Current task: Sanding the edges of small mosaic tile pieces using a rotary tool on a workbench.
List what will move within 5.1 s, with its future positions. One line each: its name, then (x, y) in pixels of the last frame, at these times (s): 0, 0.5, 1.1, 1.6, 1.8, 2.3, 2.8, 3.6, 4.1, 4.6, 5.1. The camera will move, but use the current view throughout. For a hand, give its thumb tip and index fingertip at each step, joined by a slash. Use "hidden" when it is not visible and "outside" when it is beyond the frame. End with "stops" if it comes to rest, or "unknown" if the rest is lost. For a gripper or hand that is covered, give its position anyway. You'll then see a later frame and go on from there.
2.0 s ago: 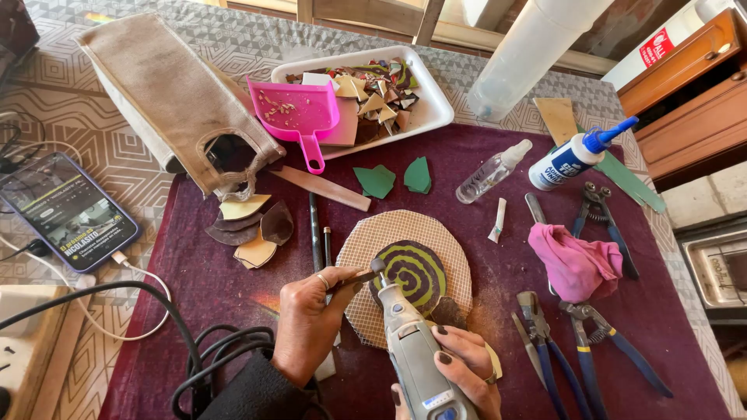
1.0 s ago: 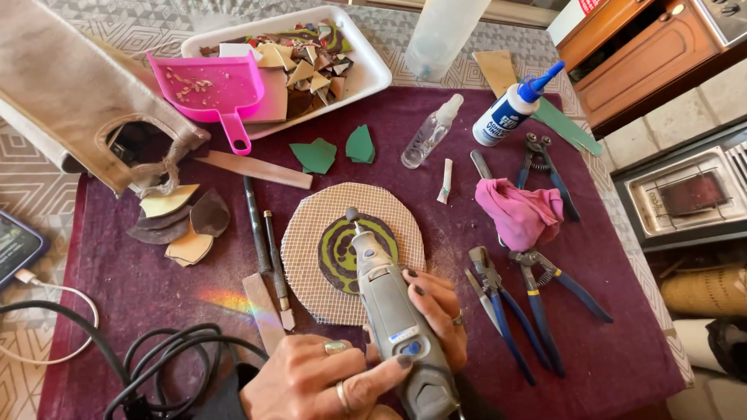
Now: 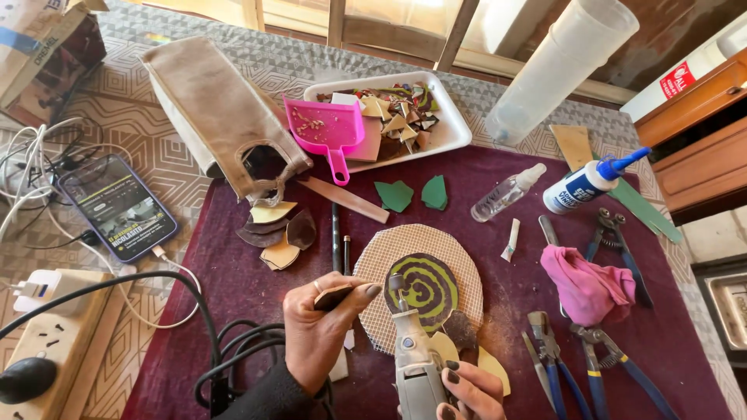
gray rotary tool: (418, 379) (422, 377) (407, 391) (404, 387) (402, 387) (397, 386) (407, 382) (461, 368) (566, 399) (534, 385) (437, 365)
small dark brown tile piece: (334, 297) (335, 306) (340, 303) (343, 303) (343, 303) (342, 299) (348, 292) hidden hidden (438, 296) (366, 278)
left hand: (371, 289)/(373, 283) (368, 293)/(361, 286) (378, 307)/(381, 295) (378, 302)/(380, 302) (377, 301)/(381, 302) (371, 298)/(378, 297) (371, 293)/(370, 305) outside outside (442, 319)/(446, 292) (371, 286)/(368, 273)
right hand: (433, 402)/(449, 390) (404, 395)/(445, 389) (429, 403)/(443, 384) (421, 408)/(435, 388) (421, 412)/(433, 392) (413, 408)/(424, 389) (416, 403)/(425, 394) (476, 397)/(481, 367) outside/(603, 411) outside/(562, 412) (418, 386)/(460, 367)

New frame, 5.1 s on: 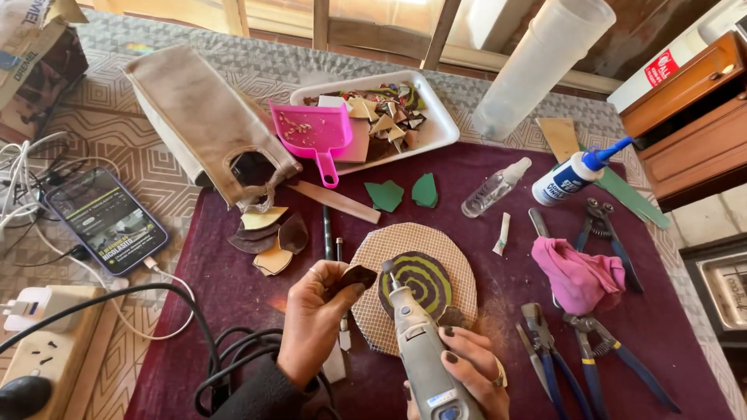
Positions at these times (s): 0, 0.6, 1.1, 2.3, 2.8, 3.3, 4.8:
left hand: (360, 286)/(357, 273) (358, 288)/(357, 274) (358, 288)/(357, 278) (357, 290)/(355, 281) (355, 287)/(352, 279) (355, 288)/(353, 281) (358, 287)/(341, 268)

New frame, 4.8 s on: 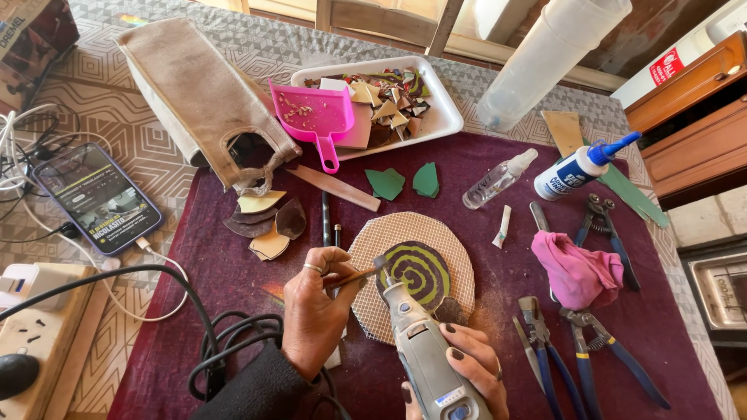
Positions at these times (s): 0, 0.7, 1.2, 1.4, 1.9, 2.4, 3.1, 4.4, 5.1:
gray rotary tool: (426, 357) (413, 364) (420, 361) (413, 362) (422, 358) (420, 361) (408, 365) (417, 361) (428, 354)
left hand: (361, 278)/(345, 259) (362, 279)/(344, 256) (364, 279)/(344, 256) (363, 279)/(342, 255) (362, 279)/(341, 255) (359, 280)/(337, 257) (362, 282)/(332, 250) stops
right hand: (408, 379)/(456, 355) (397, 392)/(443, 368) (404, 388)/(450, 365) (402, 393)/(446, 370) (402, 385)/(452, 363) (403, 386)/(453, 366) (395, 393)/(440, 373) (400, 388)/(448, 369) (411, 376)/(458, 361)

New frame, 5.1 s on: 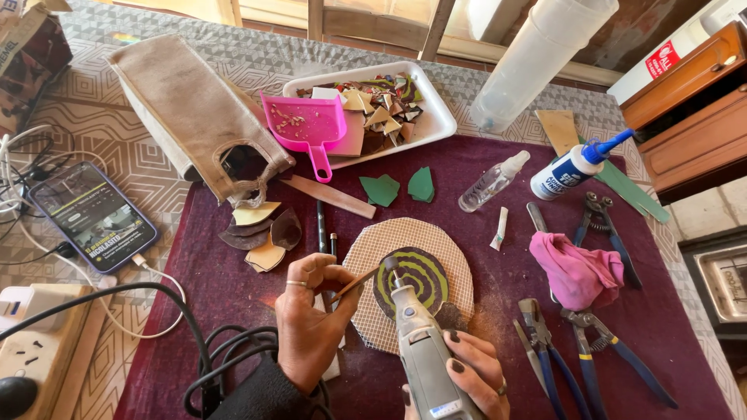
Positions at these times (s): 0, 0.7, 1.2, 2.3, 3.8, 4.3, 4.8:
gray rotary tool: (426, 359) (421, 366) (407, 374) (417, 367) (418, 368) (426, 364) (422, 368)
right hand: (410, 382)/(455, 366) (404, 387)/(448, 371) (392, 401)/(434, 380) (397, 398)/(442, 374) (399, 400)/(445, 375) (408, 395)/(458, 372) (402, 396)/(450, 381)

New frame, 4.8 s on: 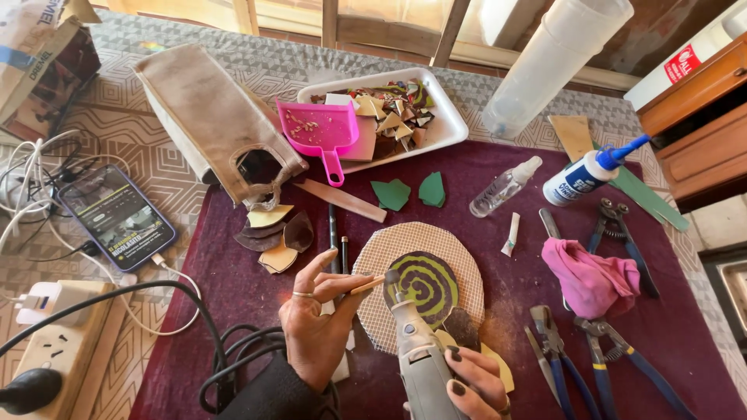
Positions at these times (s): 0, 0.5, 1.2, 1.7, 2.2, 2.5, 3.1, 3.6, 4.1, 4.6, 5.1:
gray rotary tool: (424, 371) (415, 370) (413, 375) (436, 361) (444, 359) (434, 366) (411, 375) (419, 371) (405, 378) (421, 369) (410, 377)
small dark brown tile piece: (365, 286) (360, 286) (364, 287) (363, 275) (348, 279) (354, 280) (357, 288) (364, 286) (356, 291) (365, 284) (357, 288)
left hand: (365, 288)/(332, 249) (366, 288)/(331, 248) (366, 288)/(333, 250) (358, 284)/(330, 250) (355, 285)/(338, 245) (362, 288)/(358, 273) (368, 291)/(367, 279) stops
right hand: (404, 399)/(451, 384) (405, 394)/(453, 380) (397, 401)/(442, 385) (411, 391)/(460, 373) (424, 382)/(473, 369) (418, 391)/(466, 378) (412, 391)/(438, 391) (401, 394)/(444, 384) (416, 394)/(439, 392) (401, 392)/(450, 387) (400, 394)/(437, 391)

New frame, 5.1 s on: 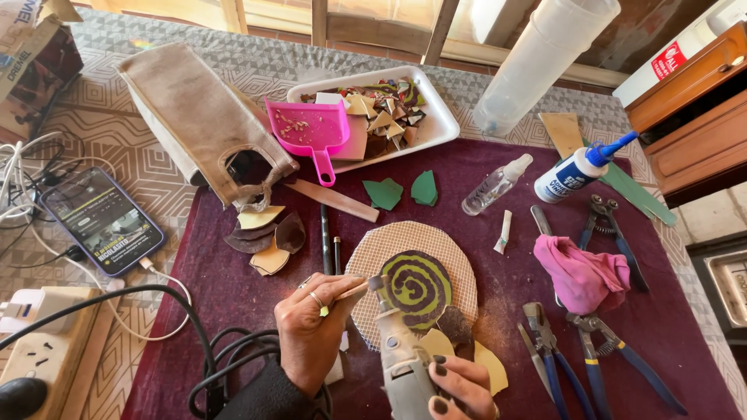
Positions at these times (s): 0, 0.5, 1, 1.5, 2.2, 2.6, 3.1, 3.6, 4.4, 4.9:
gray rotary tool: (405, 378) (416, 373) (410, 377) (413, 373) (412, 376) (426, 368) (419, 368) (414, 375) (398, 381) (403, 381)
small dark brown tile piece: (353, 289) (359, 289) (357, 292) (358, 293) (357, 290) (363, 277) (360, 287) (353, 295) stops
left hand: (362, 292)/(359, 280) (363, 293)/(361, 280) (363, 294)/(361, 280) (365, 294)/(361, 280) (364, 296)/(362, 282) (363, 289)/(365, 271) (364, 292)/(354, 289) stops
right hand: (395, 396)/(432, 392) (396, 398)/(440, 388) (410, 397)/(434, 391) (397, 400)/(436, 390) (399, 401)/(442, 389) (406, 391)/(453, 379) (401, 400)/(445, 374) (398, 399)/(441, 384) (403, 409)/(425, 394) (399, 407)/(438, 393)

